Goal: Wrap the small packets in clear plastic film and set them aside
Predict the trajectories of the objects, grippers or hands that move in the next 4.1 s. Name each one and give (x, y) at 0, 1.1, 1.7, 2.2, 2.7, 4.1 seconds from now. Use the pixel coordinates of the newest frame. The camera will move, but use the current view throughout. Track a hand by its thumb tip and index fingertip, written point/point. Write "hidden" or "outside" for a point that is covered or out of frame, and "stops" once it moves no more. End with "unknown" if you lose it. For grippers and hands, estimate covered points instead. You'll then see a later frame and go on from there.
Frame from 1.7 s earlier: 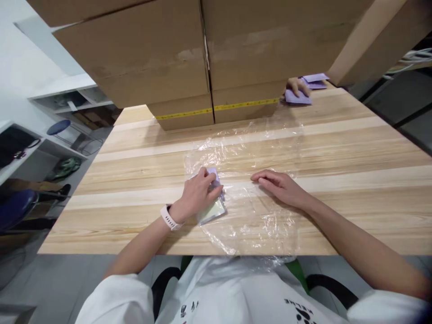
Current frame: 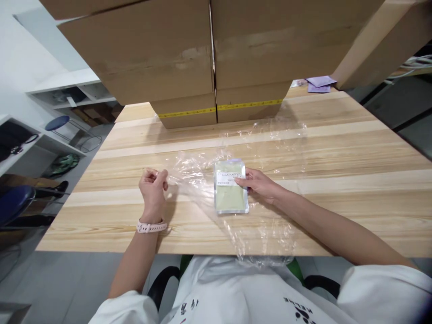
green and purple foil packets: (231, 187) (267, 187) (325, 119) (300, 107) (295, 92) (294, 94)
clear plastic film sheet: (246, 193) hidden (204, 141) (157, 125) stops
right hand: (231, 182)/(232, 176) (269, 176)/(257, 172) (336, 115)/(342, 112) (310, 108)/(318, 101) (297, 106)/(292, 104) (309, 104)/(303, 103)

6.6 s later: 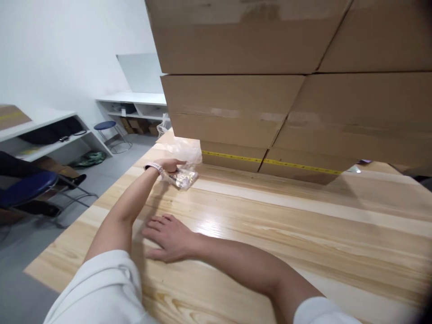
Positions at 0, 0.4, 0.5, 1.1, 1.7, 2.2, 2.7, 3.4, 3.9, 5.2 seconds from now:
clear plastic film sheet: (186, 152) (188, 154) (192, 152) (201, 158) (201, 158) (201, 158) (201, 158) (201, 158) (201, 158) hidden
red and gold sachets: (183, 180) (183, 180) (183, 180) (186, 186) (261, 259) (288, 273) (279, 295) (271, 279) (284, 308) (315, 256)
clear plastic film sheet: (184, 178) (184, 178) (184, 178) (187, 184) (258, 251) (290, 273) (286, 296) (294, 312) (285, 313) (325, 268)
left hand: (182, 154)/(180, 152) (182, 149)/(179, 149) (190, 146)/(187, 145) (188, 172)/(186, 167) (267, 254)/(271, 230) (264, 250)/(269, 243) (290, 277)/(276, 245) (284, 258)/(267, 248) outside/(293, 309) (293, 304)/(280, 249)
right hand: (143, 257)/(142, 234) (150, 254)/(148, 241) unknown

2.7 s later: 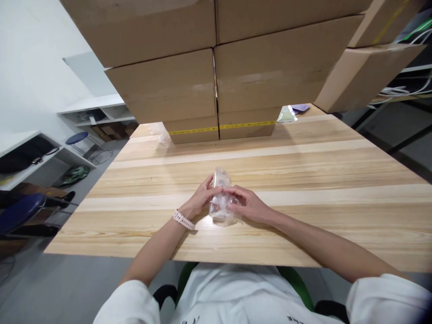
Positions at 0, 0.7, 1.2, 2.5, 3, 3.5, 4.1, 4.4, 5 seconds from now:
red and gold sachets: (220, 200) (213, 192) (222, 205) (242, 174) (244, 170) (222, 184) (224, 188) (224, 192) (233, 188)
clear plastic film sheet: (221, 197) (226, 203) (225, 208) (243, 176) (255, 171) (235, 201) (235, 220) (240, 222) (248, 221)
left hand: (226, 188)/(225, 179) (221, 179)/(218, 182) (232, 214)/(233, 207) (228, 201)/(228, 181) (182, 164)/(179, 167) (213, 191)/(221, 195) (214, 186)/(207, 171) (215, 188)/(212, 189) (228, 195)/(230, 174)
right hand: (228, 205)/(221, 192) (231, 194)/(231, 181) (272, 156)/(276, 156) (249, 166)/(252, 167) (252, 170)/(253, 170) (231, 202)/(227, 202) (233, 190)/(230, 183) (231, 197)/(224, 187) (228, 202)/(230, 172)

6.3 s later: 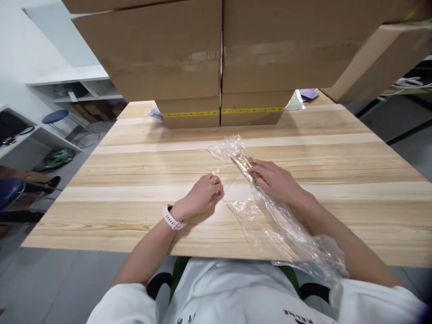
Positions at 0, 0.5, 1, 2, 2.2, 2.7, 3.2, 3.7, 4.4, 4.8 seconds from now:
red and gold sachets: (246, 168) (244, 169) (256, 171) (232, 180) (233, 179) (230, 173) (231, 173) (235, 186) (237, 181) (330, 124)
clear plastic film sheet: (271, 214) (259, 211) (241, 196) (216, 213) (218, 207) (218, 197) (220, 199) (224, 208) stops
left hand: (219, 193)/(221, 199) (214, 194)/(214, 200) (198, 185)/(198, 189) (231, 203)/(238, 183) (231, 203)/(236, 186) (213, 187)/(224, 181) (216, 179)/(220, 175) (222, 184)/(225, 183) (221, 191)/(224, 163) (217, 185)/(224, 177)
right hand: (259, 176)/(248, 171) (252, 184)/(252, 185) (274, 167)/(265, 160) (247, 185)/(243, 187) (262, 183)/(262, 186) (247, 189)/(250, 194) (250, 190)/(261, 199) (239, 190)/(235, 180) (247, 184)/(239, 182) (332, 136)/(329, 135)

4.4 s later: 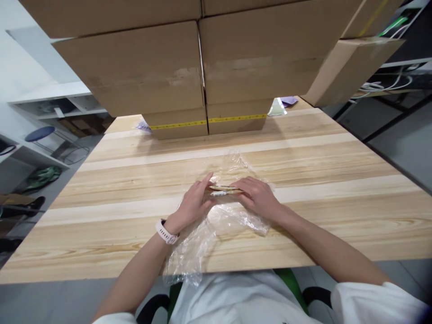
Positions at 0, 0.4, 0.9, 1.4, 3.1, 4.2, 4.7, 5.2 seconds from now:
red and gold sachets: (225, 190) (309, 128) (281, 124) stops
clear plastic film sheet: (215, 216) (214, 215) (209, 219) (221, 217) (107, 160) (129, 136) stops
purple packets: (143, 127) (143, 127) (143, 127) (143, 127) (143, 127) (148, 128) (125, 128) (149, 158)
clear plastic film sheet: (142, 126) (142, 126) (142, 126) (142, 126) (142, 126) (148, 127) (126, 128) (149, 159)
left hand: (213, 200)/(213, 172) (208, 195)/(214, 186) (208, 193)/(210, 193) (208, 204)/(219, 183) (111, 153)/(108, 148) (153, 130)/(153, 128) (125, 134)/(129, 128) (145, 158)/(147, 159)
right hand: (237, 191)/(229, 190) (311, 139)/(310, 138) (239, 194)/(236, 177) unknown

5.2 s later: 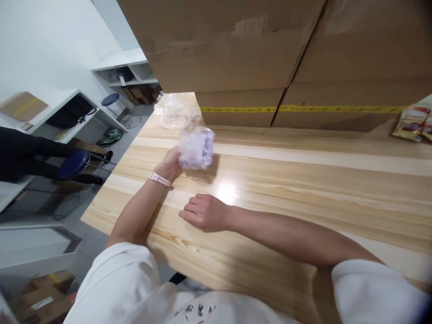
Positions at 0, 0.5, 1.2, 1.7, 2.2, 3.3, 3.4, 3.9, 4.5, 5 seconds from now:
purple packets: (196, 149) (281, 251) (281, 305) (306, 260) (283, 225) (314, 274) (309, 276) (294, 264) (282, 235) (278, 245)
clear plastic film sheet: (195, 148) (276, 235) (270, 244) (314, 213) (284, 209) (281, 232) (278, 234) (262, 228) (267, 242) (257, 242)
left hand: (189, 143)/(191, 145) (267, 189)/(259, 188) (251, 212)/(242, 178) (257, 223)/(264, 212) (215, 193)/(212, 196) (272, 256)/(281, 256) (266, 263)/(281, 260) (230, 206)/(243, 205) (285, 234)/(283, 220) (240, 199)/(237, 181)
right hand: (185, 215)/(186, 217) (261, 273)/(261, 270) (277, 208)/(281, 212) (377, 184)/(409, 160) (275, 213)/(269, 182) outside/(319, 299) outside/(331, 307) (324, 256)/(315, 236) (310, 253)/(290, 231) (297, 254)/(282, 243)

